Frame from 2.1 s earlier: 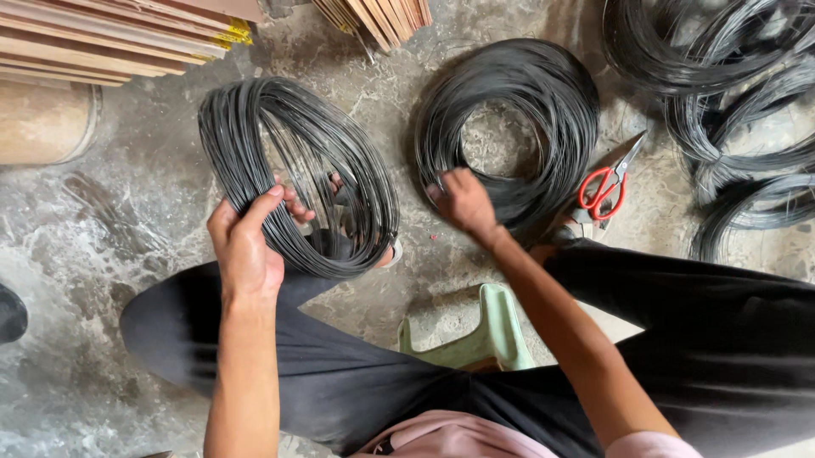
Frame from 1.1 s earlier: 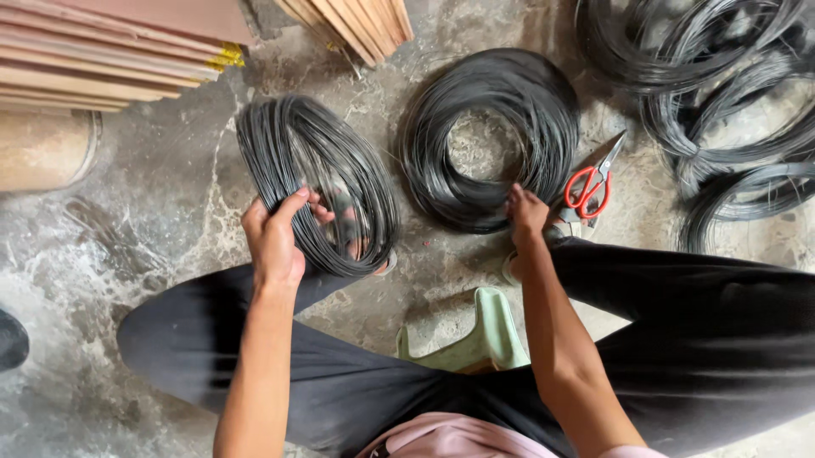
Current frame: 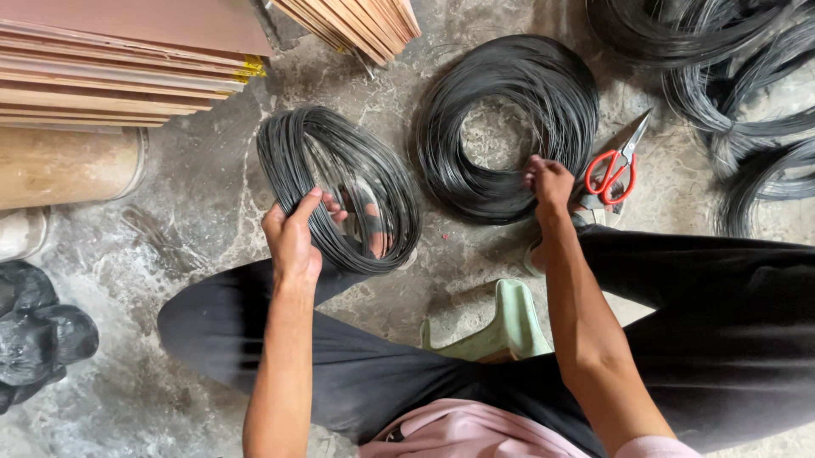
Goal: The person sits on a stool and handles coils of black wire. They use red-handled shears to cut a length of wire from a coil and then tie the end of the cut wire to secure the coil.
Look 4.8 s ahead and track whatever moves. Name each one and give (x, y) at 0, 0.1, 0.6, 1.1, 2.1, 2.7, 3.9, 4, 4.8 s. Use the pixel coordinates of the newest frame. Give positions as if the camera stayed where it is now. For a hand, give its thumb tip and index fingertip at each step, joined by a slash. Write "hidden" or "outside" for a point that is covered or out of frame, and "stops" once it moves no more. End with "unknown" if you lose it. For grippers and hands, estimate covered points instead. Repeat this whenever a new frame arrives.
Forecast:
small black wire coil: (339, 191) (335, 190) (335, 192) (351, 189) (346, 191) (300, 197) (307, 186) (308, 188) (324, 186)
left hand: (318, 190)/(315, 192) (312, 190)/(308, 191) (324, 196)/(318, 194) (347, 192)/(336, 188) (341, 190)/(335, 188) (290, 197)/(284, 199) (283, 184)/(280, 193) (282, 187)/(279, 197) (317, 186)/(315, 189)
right hand: (533, 155)/(535, 160) (543, 157)/(545, 162) (551, 163)/(553, 168) (525, 143)/(537, 146) (384, 152)/(376, 163) (558, 130)/(556, 134) (516, 95)/(514, 97) (536, 90)/(532, 93) (372, 162)/(365, 165)

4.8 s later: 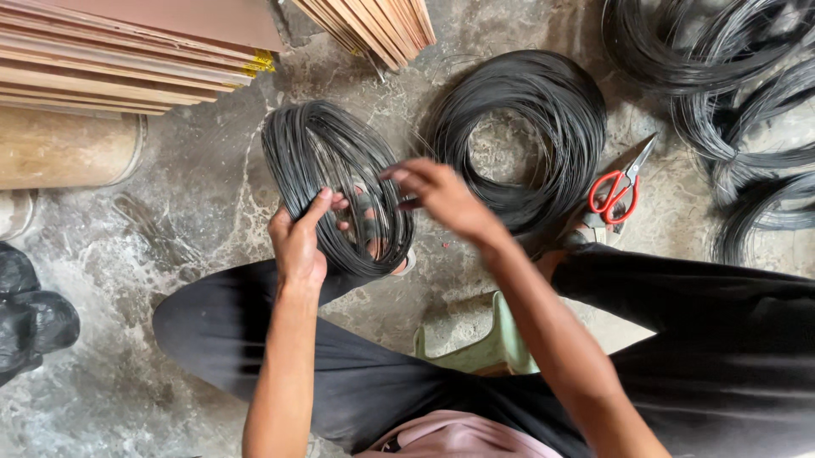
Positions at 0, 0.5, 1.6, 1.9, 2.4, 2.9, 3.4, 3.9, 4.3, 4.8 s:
small black wire coil: (337, 190) (355, 191) (372, 181) (371, 179) (368, 178) (375, 185) (355, 185) (332, 195) (360, 206) (352, 210)
left hand: (331, 189)/(328, 191) (351, 191)/(339, 189) (361, 181)/(351, 181) (369, 200)/(358, 179) (356, 190)/(371, 183) (388, 210)/(386, 202) (348, 205)/(347, 194) (324, 207)/(330, 206) (334, 205)/(344, 201) (332, 214)/(333, 209)
right hand: (390, 169)/(381, 170) (355, 206)/(358, 197) (377, 173)/(380, 173) (355, 165)/(364, 182) (368, 172)/(373, 186) (396, 182)/(394, 184) (505, 159)/(500, 167) (500, 145)/(494, 144) (346, 229)/(345, 211) (472, 145)/(472, 144)

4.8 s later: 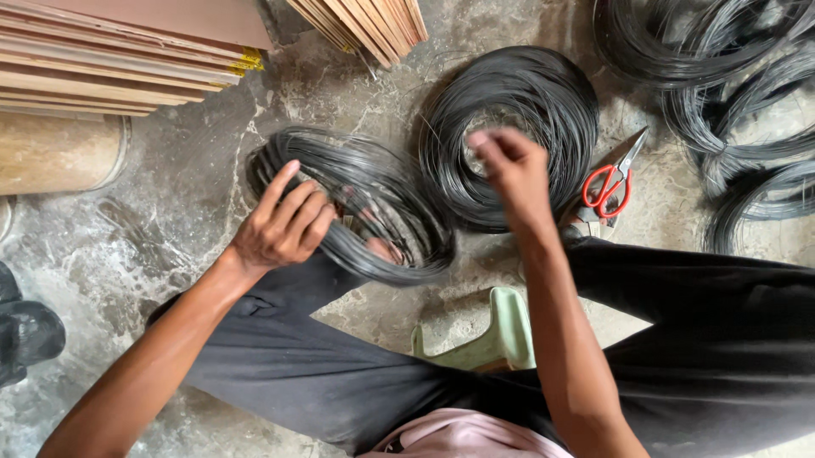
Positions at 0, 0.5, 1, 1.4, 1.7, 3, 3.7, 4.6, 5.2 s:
small black wire coil: (352, 206) (321, 211) (345, 219) (336, 222) (312, 225) (327, 210) (330, 172) (324, 201) (339, 193)
left hand: (332, 210)/(333, 206) (310, 220)/(307, 216) (336, 238)/(324, 224) (313, 239)/(324, 260) (284, 232)/(289, 239) (319, 224)/(315, 228) (298, 170)/(309, 176) (272, 225)/(274, 224) (341, 215)/(328, 207)
right hand: (471, 138)/(471, 137) (496, 125)/(492, 119) (329, 245)/(319, 229) (471, 162)/(483, 161) (556, 126)/(554, 140) (600, 164)/(604, 163) (505, 146)/(498, 155) (464, 151)/(459, 158) (454, 154)/(452, 161)

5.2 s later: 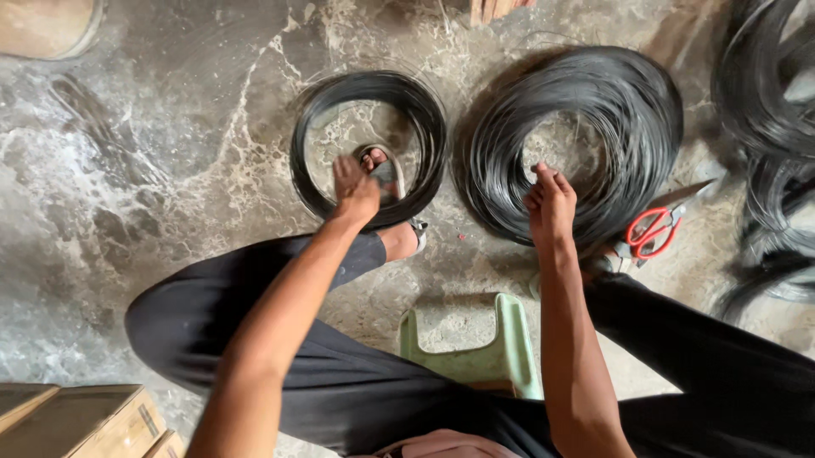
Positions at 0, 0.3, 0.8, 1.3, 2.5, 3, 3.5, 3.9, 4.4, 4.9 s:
red-handled shears: (662, 223) (662, 223) (662, 223) (662, 223) (583, 268) (574, 226) (555, 221) (565, 236) (564, 227) (547, 235)
left hand: (372, 183)/(359, 168) (435, 193)/(422, 140) (546, 233)/(546, 191) (588, 199)/(584, 182) (553, 191)/(545, 195) (521, 196)/(536, 195) (521, 187)/(526, 197) (517, 193)/(520, 200) (507, 193)/(520, 188) (502, 196)/(514, 181)
right hand: (540, 164)/(534, 170) (606, 158)/(577, 162) (628, 172)/(623, 161) (669, 230)/(690, 237) (563, 291)/(568, 274) (564, 255)/(583, 265) (551, 252)/(563, 258) (554, 263)/(553, 257) (542, 242)/(553, 260) (523, 247)/(540, 274)

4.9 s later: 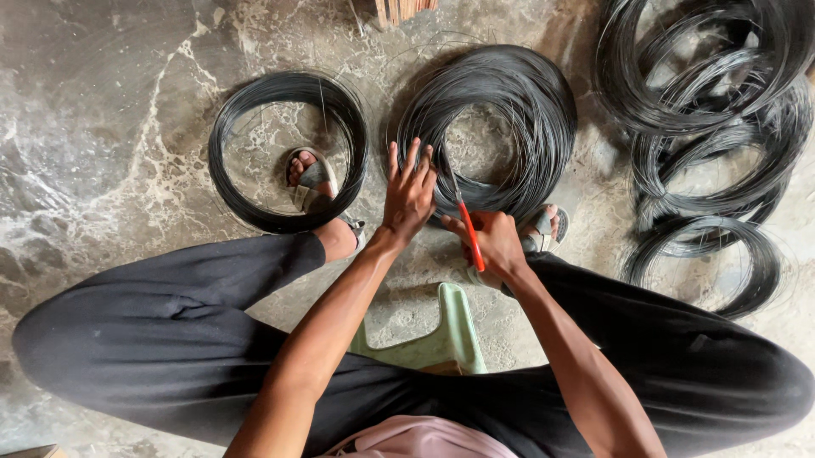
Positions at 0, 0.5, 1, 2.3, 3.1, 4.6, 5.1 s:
small black wire coil: (288, 151) (288, 151) (288, 151) (288, 151) (288, 151) (258, 137) (258, 125)
red-handled shears: (463, 211) (466, 209) (474, 214) (493, 207) (595, 210) (584, 218) (584, 218)
left hand: (424, 182)/(433, 167) (428, 173)/(432, 170) (436, 183)/(444, 175) (422, 185)/(432, 173) (289, 164)/(293, 170) (333, 123)/(322, 139) (298, 102)/(308, 120)
right hand: (444, 224)/(462, 248) (469, 230)/(452, 229) (464, 249)/(463, 237) (476, 220)/(486, 243) (574, 188)/(597, 190) (296, 150)/(288, 144) (325, 179)/(318, 171)

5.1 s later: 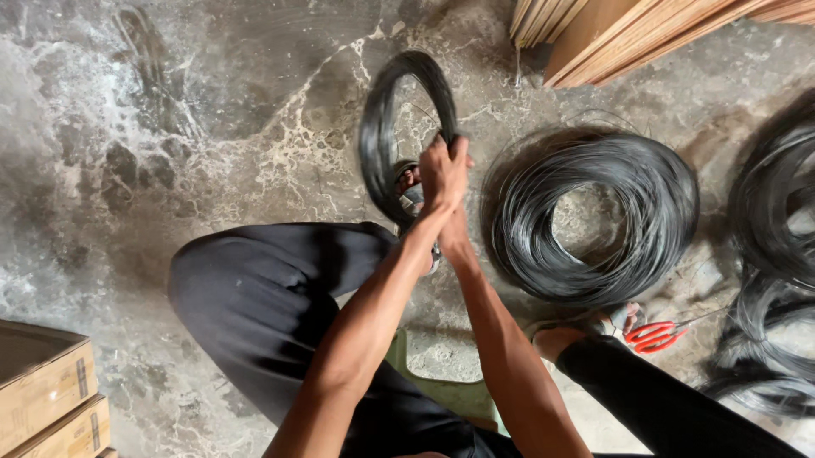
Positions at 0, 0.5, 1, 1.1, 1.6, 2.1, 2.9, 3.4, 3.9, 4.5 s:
small black wire coil: (407, 142) (425, 114) (420, 118) (418, 114) (416, 118) (411, 108) stops
left hand: (470, 142)/(468, 158) (504, 107)/(495, 114) (463, 145)/(462, 136) (452, 148)/(446, 140) (457, 190)/(441, 169) (440, 186)/(436, 170) (538, 162)/(525, 147) (531, 175)/(531, 166) (560, 197)/(561, 174) (558, 218)/(558, 208)
right hand: (438, 207)/(433, 197) (481, 156)/(458, 149) (450, 171)/(457, 161) (442, 179)/(457, 151) (445, 160)/(450, 158) (510, 229)/(513, 225) (609, 237)/(611, 239) (698, 275)/(692, 273) (733, 340)/(727, 321) (747, 295)/(743, 290)

